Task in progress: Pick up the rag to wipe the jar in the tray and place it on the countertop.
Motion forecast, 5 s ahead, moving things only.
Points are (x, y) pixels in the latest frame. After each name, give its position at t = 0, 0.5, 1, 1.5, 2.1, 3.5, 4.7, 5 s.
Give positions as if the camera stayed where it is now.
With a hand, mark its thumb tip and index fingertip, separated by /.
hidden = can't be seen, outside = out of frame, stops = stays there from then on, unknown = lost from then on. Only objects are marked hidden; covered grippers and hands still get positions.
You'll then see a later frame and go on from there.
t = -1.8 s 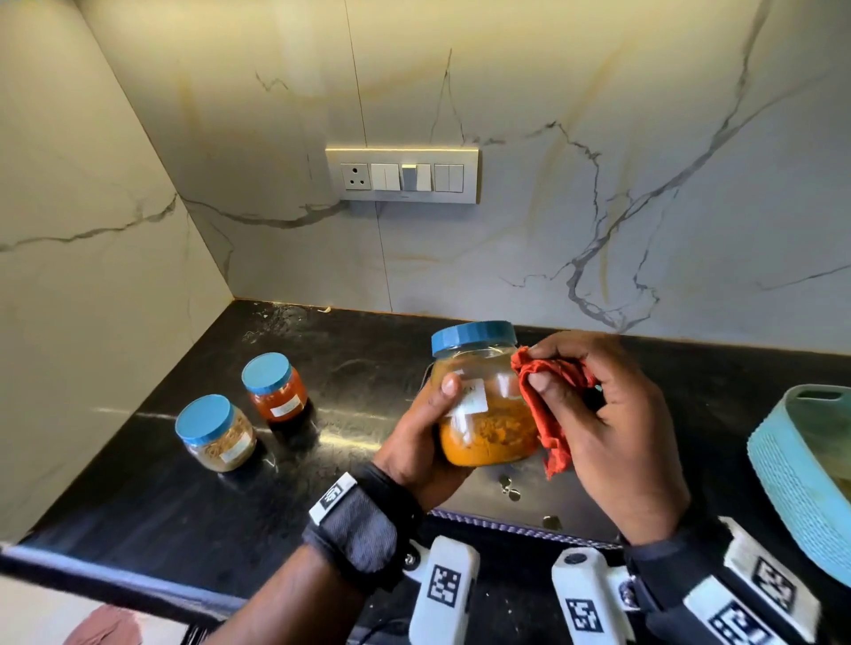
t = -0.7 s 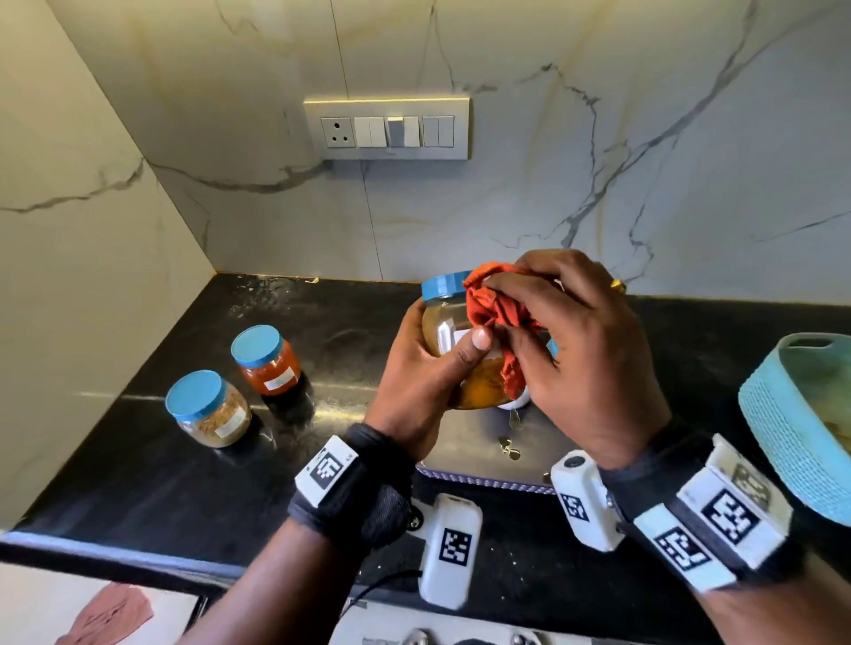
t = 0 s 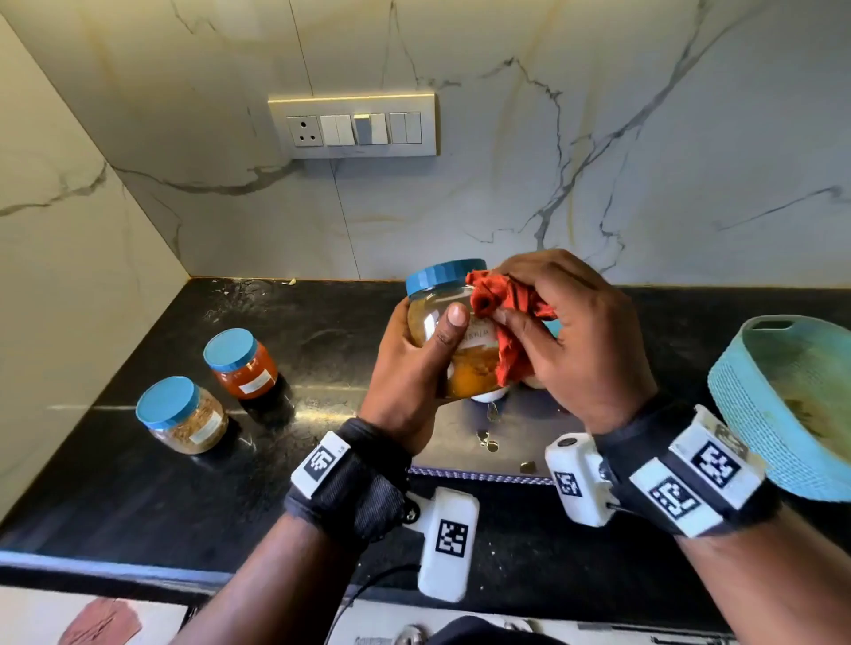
blue-lidded jar of yellow turmeric powder: (455, 332) (464, 329) (464, 318) (471, 319) (395, 301) (259, 282) (405, 263) (443, 275)
red rag: (508, 314) (510, 331) (509, 365) (525, 294) (451, 305) (332, 280) (441, 337) (501, 263)
left hand: (471, 304)/(455, 296) (473, 296)/(461, 292) (484, 288)/(464, 285) (488, 289)/(472, 289) (396, 266)/(410, 267) (225, 251)/(301, 240) (411, 224)/(407, 241) (464, 231)/(437, 242)
right hand: (503, 310)/(499, 278) (519, 353)/(508, 288) (532, 359)/(504, 324) (536, 296)/(516, 261) (465, 302)/(443, 271) (337, 284)/(322, 246) (472, 313)/(435, 301) (517, 263)/(483, 231)

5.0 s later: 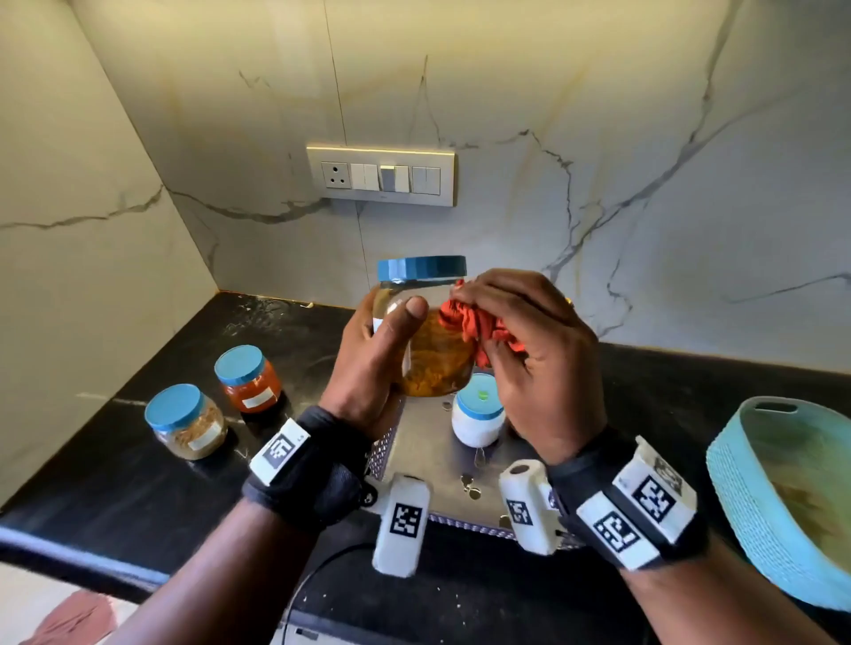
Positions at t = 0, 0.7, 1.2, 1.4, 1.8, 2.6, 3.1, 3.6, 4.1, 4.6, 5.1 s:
blue-lidded jar of yellow turmeric powder: (425, 327) (412, 315) (389, 307) (383, 304) (415, 320) (413, 311) (410, 308) (397, 306) (408, 319) (406, 309) (399, 311)
red rag: (476, 323) (468, 299) (447, 286) (437, 349) (460, 296) (453, 322) (468, 301) (457, 327) (456, 287) (463, 279) (463, 285)
left hand: (439, 295)/(429, 294) (408, 279)/(423, 272) (374, 269)/(410, 262) (360, 273)/(402, 269) (418, 291)/(418, 287) (412, 284)/(413, 282) (410, 274)/(415, 271) (381, 274)/(407, 266) (407, 293)/(403, 280) (404, 282)/(400, 268) (385, 277)/(401, 266)
right hand: (492, 325)/(462, 293) (474, 301)/(457, 266) (450, 287)/(437, 251) (457, 347)/(427, 315) (469, 297)/(447, 265) (468, 323)/(446, 292) (471, 306)/(454, 275) (463, 334)/(447, 297) (453, 288)/(442, 255) (462, 284)/(457, 250) (458, 292)/(454, 258)

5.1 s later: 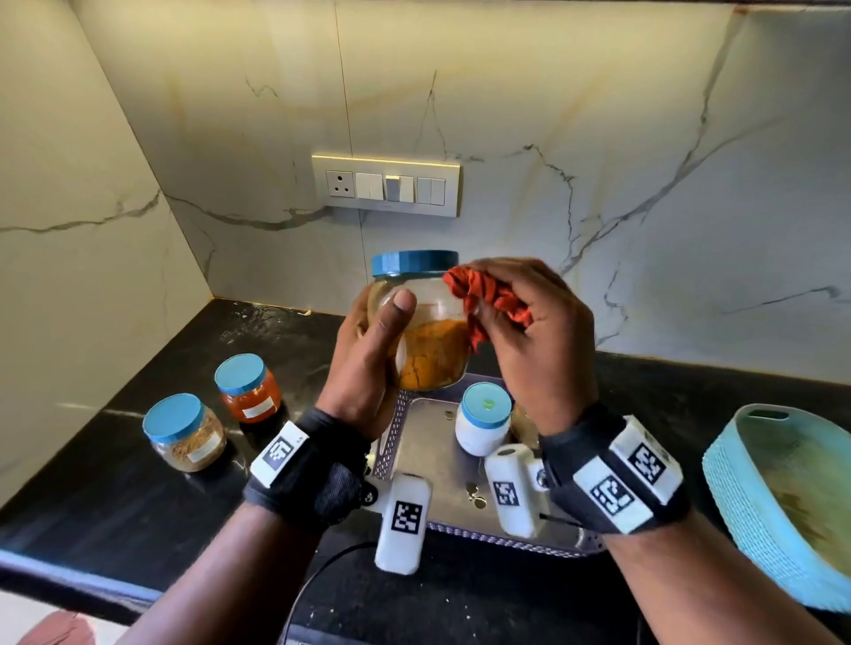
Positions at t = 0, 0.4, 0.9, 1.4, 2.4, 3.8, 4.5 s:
blue-lidded jar of yellow turmeric powder: (420, 322) (430, 335) (424, 339) (401, 327) (406, 345) (382, 364) (293, 372)
red rag: (484, 297) (501, 301) (445, 384) (440, 371) (455, 325) (440, 352) (395, 452)
left hand: (414, 289)/(418, 277) (417, 298)/(443, 285) (415, 301)/(429, 304) (403, 290)/(411, 289) (410, 320)/(408, 309) (395, 351)/(394, 316) (304, 384)/(304, 321)
right hand: (479, 304)/(476, 270) (492, 304)/(489, 269) (480, 375)/(442, 353) (467, 365)/(435, 339) (460, 325)/(442, 293) (431, 354)/(422, 326) (380, 461)/(378, 435)

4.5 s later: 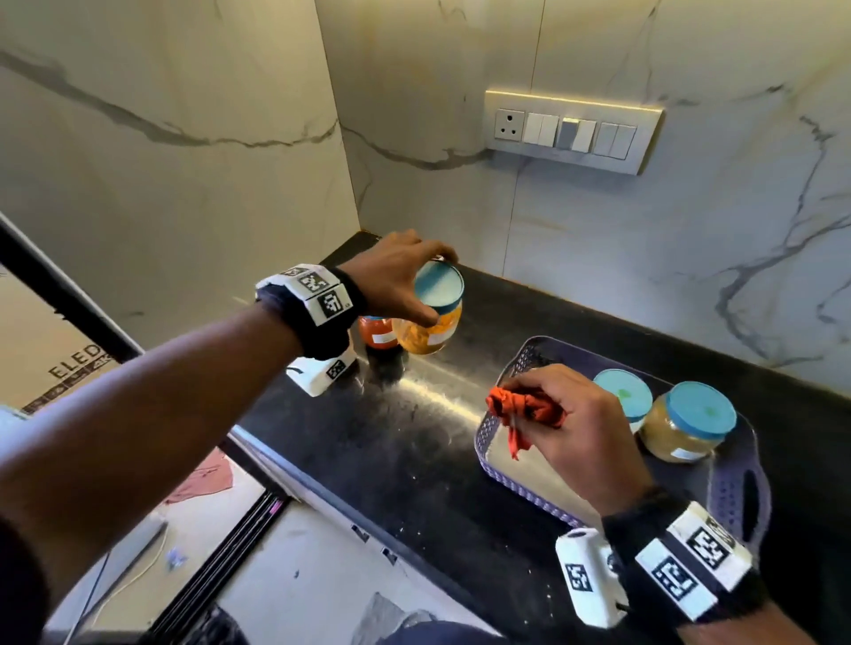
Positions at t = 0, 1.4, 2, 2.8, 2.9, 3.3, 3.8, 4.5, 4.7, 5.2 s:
blue-lidded jar of yellow turmeric powder: (431, 309) (417, 340) stops
red rag: (521, 412) (773, 471) outside (737, 387) (698, 370) (572, 356) (611, 348) (605, 352) (615, 411) (596, 363)
blue-lidded jar of white salt: (621, 402) (653, 406) (677, 420) (672, 366) (645, 372) (587, 339) (637, 355) (692, 365) (672, 357) (676, 367)
left hand: (440, 322)/(451, 261) (611, 414)/(596, 354) (618, 435)/(600, 370) (606, 405)/(585, 326) (602, 414)/(583, 338) (585, 403)/(568, 319) (616, 423)/(611, 331) (615, 420)/(606, 322) (604, 420)/(589, 321) (602, 419)/(591, 320)
right hand: (503, 417)/(507, 390) (743, 463)/(762, 441) (843, 513)/outside (726, 402)/(737, 356) (687, 382)/(704, 336) (572, 387)/(567, 333) (626, 362)/(608, 320) (639, 371)/(601, 329) (656, 421)/(616, 389) (638, 377)/(593, 336)

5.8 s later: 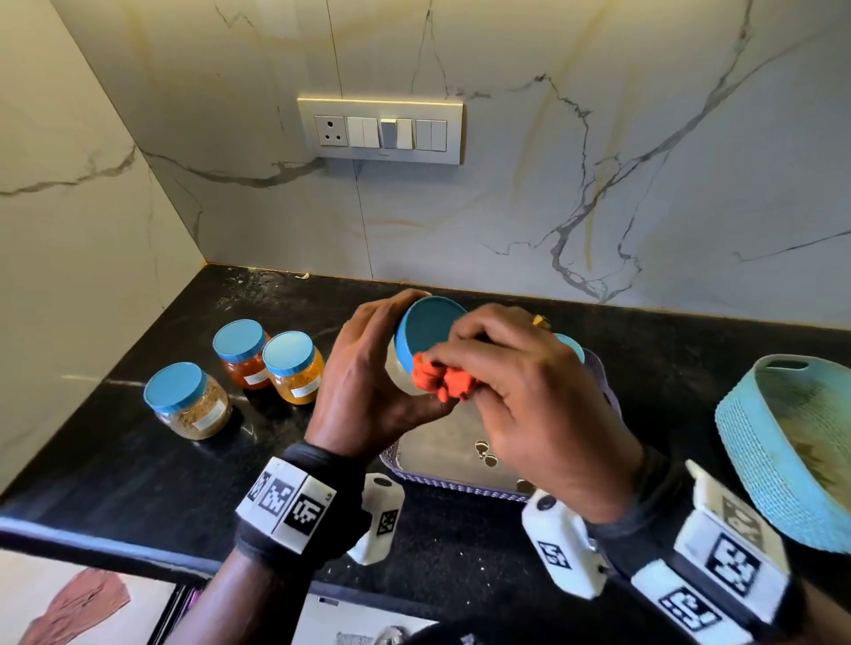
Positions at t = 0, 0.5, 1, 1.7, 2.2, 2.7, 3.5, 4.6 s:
red rag: (443, 378) (453, 371) (482, 369) (493, 329) (469, 326) (497, 351) (467, 332) (455, 392)
blue-lidded jar of white salt: (425, 348) (430, 342) (448, 344) (484, 372) (474, 397) (461, 388) (457, 364) (414, 336)
left hand: (462, 390)/(426, 303) (468, 381)/(428, 295) (489, 386)/(450, 296) (527, 409)/(491, 318) (505, 390)/(483, 327) (500, 396)/(468, 323) (473, 323)/(481, 318) (405, 290)/(435, 299)
right hand: (477, 375)/(434, 356) (490, 364)/(444, 353) (520, 362)/(469, 346) (524, 331)/(481, 311) (498, 323)/(453, 312) (524, 342)/(471, 337) (502, 328)/(462, 309) (489, 381)/(447, 373)

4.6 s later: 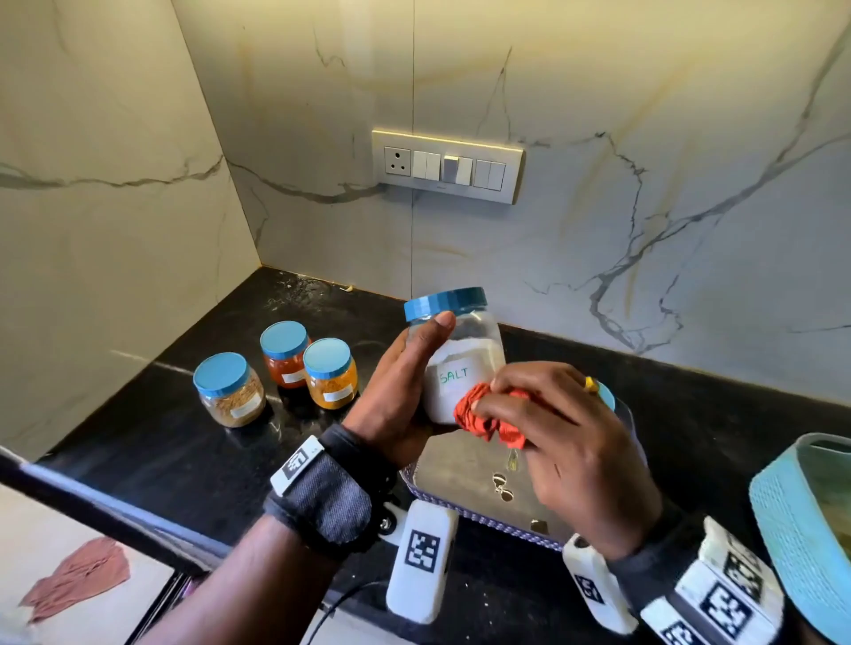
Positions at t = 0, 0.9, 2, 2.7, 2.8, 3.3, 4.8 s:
red rag: (489, 414) (501, 360) (472, 410) (482, 384) (473, 394) (519, 370) (488, 381)
blue-lidded jar of white salt: (456, 356) (450, 353) (419, 343) (446, 350) (447, 361) (464, 359) (455, 329)
left hand: (456, 312)/(479, 325) (448, 315)/(477, 323) (391, 309)/(452, 321) (405, 312)/(468, 323) (412, 318)/(470, 334) (468, 324)/(501, 331) (460, 294)/(468, 300)
right hand: (523, 408)/(485, 395) (522, 368)/(497, 345) (494, 415)/(469, 396) (512, 387)/(484, 368) (500, 396)/(471, 381) (529, 376)/(511, 352) (519, 377)/(485, 365)

